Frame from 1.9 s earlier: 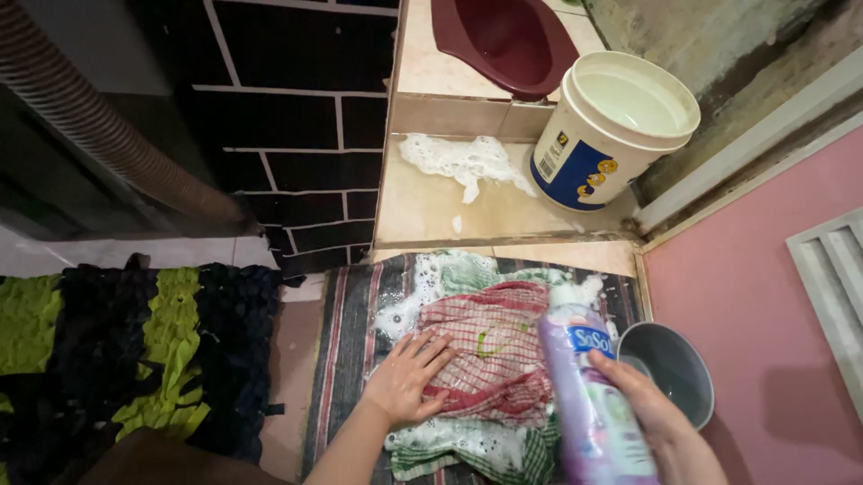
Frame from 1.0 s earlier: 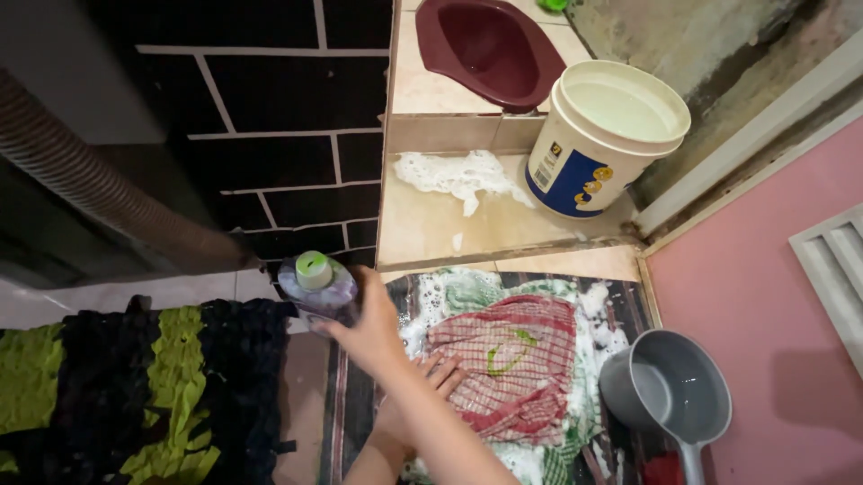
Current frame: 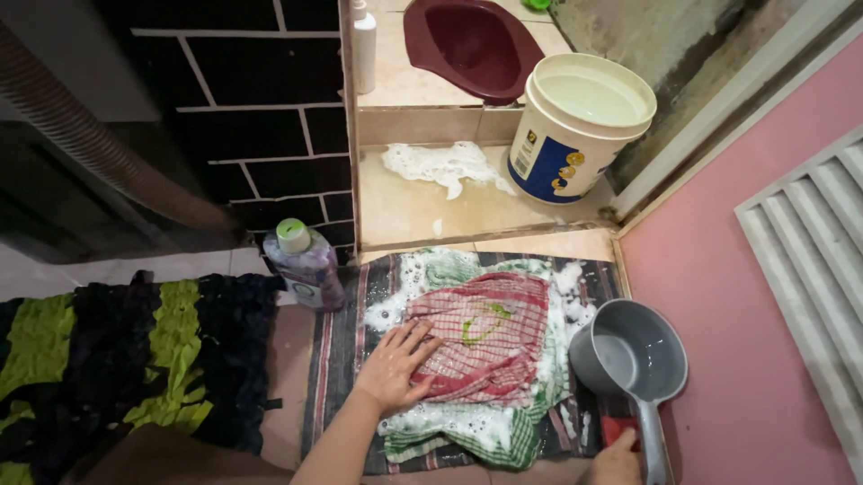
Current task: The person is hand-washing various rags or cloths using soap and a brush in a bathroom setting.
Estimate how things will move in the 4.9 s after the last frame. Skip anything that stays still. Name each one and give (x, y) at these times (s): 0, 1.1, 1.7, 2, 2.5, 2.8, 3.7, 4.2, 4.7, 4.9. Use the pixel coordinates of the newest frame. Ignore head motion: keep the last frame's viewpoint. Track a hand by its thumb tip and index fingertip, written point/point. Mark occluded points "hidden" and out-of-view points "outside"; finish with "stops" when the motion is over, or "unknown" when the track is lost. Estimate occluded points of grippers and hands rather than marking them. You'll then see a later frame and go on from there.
red scrub brush: (616, 434) (480, 325) (504, 289) (487, 293) (511, 273) (492, 281) (531, 285) (538, 326) (459, 328) (488, 295)
red and white checkered cloth: (480, 338) (479, 331) (471, 342) (467, 344) (475, 339) (471, 343) (486, 338) (486, 338) (487, 332) (466, 353)
left hand: (432, 379)/(438, 339) (421, 342)/(411, 330) (423, 351)/(414, 332) (421, 355)/(415, 339) (419, 361)/(421, 328) (418, 356)/(421, 338) (428, 350)/(429, 337) (452, 300)/(453, 298) (420, 366)/(416, 351) (422, 368)/(419, 356)
right hand: (623, 433)/(622, 440) (482, 340)/(489, 313) (482, 317)/(488, 289) (472, 319)/(474, 296) (488, 295)/(496, 271) (475, 307)/(478, 282) (523, 288)/(537, 264) (537, 319)/(552, 295) (459, 340)/(459, 314) (466, 327)/(472, 302)

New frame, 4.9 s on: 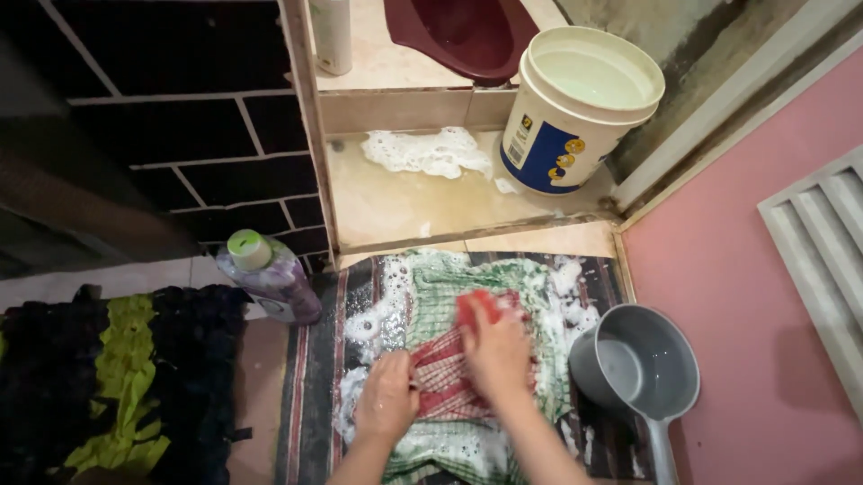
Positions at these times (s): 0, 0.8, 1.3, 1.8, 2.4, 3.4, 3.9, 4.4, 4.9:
red scrub brush: (479, 313) (485, 313) (431, 357) (478, 323) (453, 323) (482, 335) (513, 324) (483, 315) (429, 356)
red and white checkered cloth: (456, 369) (451, 369) (485, 356) (446, 373) (448, 367) (450, 369) (457, 366) (448, 371) (487, 362)
left hand: (409, 387)/(405, 374) (402, 382)/(404, 364) (403, 390)/(401, 363) (402, 384)/(400, 363) (406, 380)/(395, 362) (414, 377)/(402, 375) (411, 373)/(406, 355) (413, 376)/(402, 368) (414, 381)/(404, 372)
right hand: (455, 342)/(461, 314) (462, 332)/(477, 308) (436, 361)/(442, 332) (463, 337)/(474, 315) (448, 336)/(460, 308) (477, 345)/(489, 318) (489, 336)/(507, 307) (459, 333)/(471, 305) (434, 347)/(437, 330)

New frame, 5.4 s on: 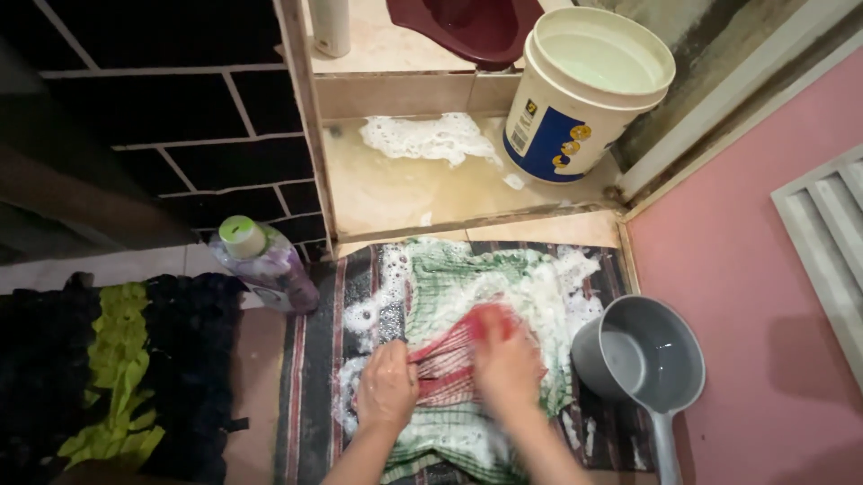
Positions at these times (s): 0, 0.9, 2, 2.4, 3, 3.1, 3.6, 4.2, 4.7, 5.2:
red scrub brush: (489, 325) (521, 334) (497, 305) (499, 304) (534, 347) (524, 375) (521, 385) (418, 312) (401, 327) (415, 320)
red and white checkered cloth: (454, 361) (466, 355) (458, 360) (460, 360) (473, 352) (478, 350) (463, 341) (454, 294) (470, 308) (473, 311)
left hand: (413, 362)/(404, 357) (415, 363)/(403, 356) (417, 360)/(405, 354) (419, 361)/(409, 355) (439, 354)/(416, 331) (463, 332)/(444, 303) (457, 264)/(453, 269) (382, 339)/(386, 343) (372, 338)/(386, 355) (364, 354)/(369, 345)
right hand: (476, 341)/(489, 315) (499, 347)/(515, 316) (472, 327)/(476, 302) (476, 324)/(484, 299) (523, 343)/(547, 328) (520, 365)/(541, 344) (511, 389)/(523, 355) (412, 333)/(422, 300) (415, 327)/(419, 304) (424, 315)/(427, 299)

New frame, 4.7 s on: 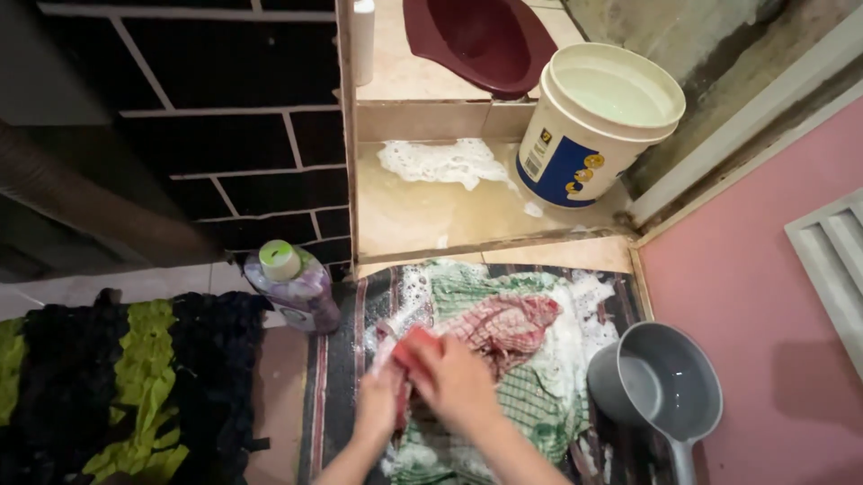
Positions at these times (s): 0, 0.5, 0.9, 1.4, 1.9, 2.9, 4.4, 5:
red scrub brush: (418, 352) (432, 344) (431, 363) (484, 325) (524, 322) (503, 340) (508, 327) (505, 333)
red and white checkered cloth: (481, 333) (486, 336) (481, 348) (444, 351) (449, 359) (455, 376) stops
left hand: (385, 361)/(397, 378) (377, 377)/(382, 368) (396, 374)/(399, 392) (369, 365)/(379, 363) (368, 358)/(387, 359) (415, 372)/(402, 375) (406, 371)/(414, 364) (400, 368)/(402, 373)
right hand: (433, 352)/(436, 328) (441, 339)/(444, 324) (442, 360)/(448, 340) (477, 341)/(491, 318) (501, 337)/(512, 311) (484, 358)/(488, 336) (502, 342)/(514, 315) (486, 352)/(499, 321)

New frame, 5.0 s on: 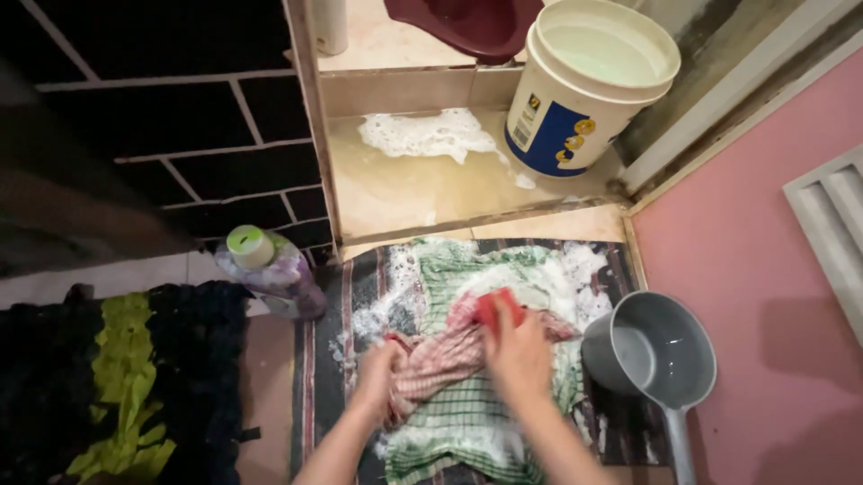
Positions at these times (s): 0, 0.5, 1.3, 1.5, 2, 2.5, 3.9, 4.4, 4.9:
red scrub brush: (498, 311) (485, 334) (513, 323) (483, 336) (522, 322) (522, 309) (447, 313) (429, 355) (464, 357)
red and white checkered cloth: (448, 353) (445, 362) (441, 359) (427, 357) (439, 351) (440, 347) (433, 353) (463, 338) (434, 347)
left hand: (392, 350)/(395, 355) (405, 371)/(402, 365) (402, 363)/(397, 372) (382, 357)/(382, 346) (373, 345)/(369, 334) (388, 353)/(380, 330) (403, 367)/(398, 350) (397, 359)/(390, 342) (390, 355)/(385, 340)
right hand: (478, 332)/(491, 300) (466, 358)/(473, 330) (491, 339)/(505, 316) (480, 357)/(490, 328) (498, 338)/(511, 311) (502, 323)/(519, 294) (434, 334)/(444, 308) (438, 355)/(445, 322) (462, 362)/(473, 341)

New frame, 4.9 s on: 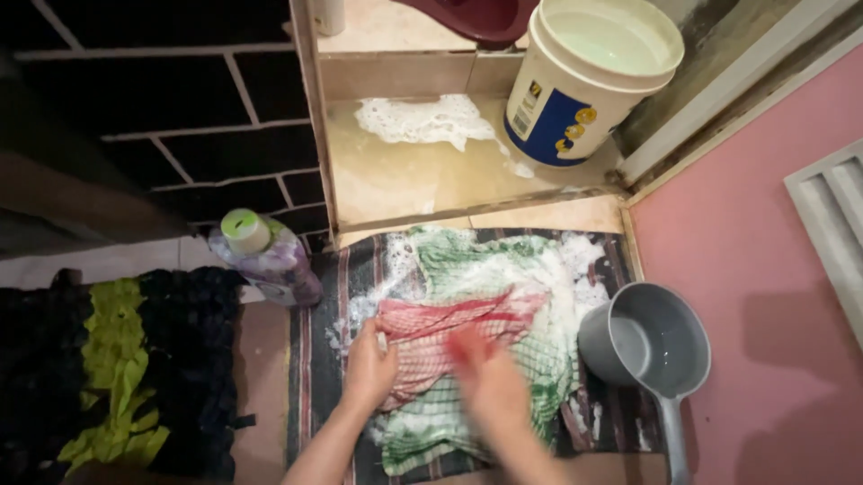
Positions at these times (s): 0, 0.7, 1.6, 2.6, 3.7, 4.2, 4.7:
red scrub brush: (468, 349) (445, 315) (431, 319) (564, 409) (533, 380) (529, 320) (522, 330)
red and white checkered cloth: (437, 338) (423, 344) (425, 347) (479, 318) (472, 304) stops
left hand: (393, 346)/(387, 331) (393, 347)/(384, 331) (388, 345)/(383, 329) (556, 229)/(580, 209) (371, 334)/(363, 331) (362, 337)/(360, 330) (369, 343)/(372, 337)
right hand: (465, 354)/(477, 333) (447, 338)/(454, 305) (429, 339)/(438, 306) (511, 326)/(498, 307) (525, 396)/(552, 359) (503, 327)/(517, 306) (497, 335)/(517, 318)

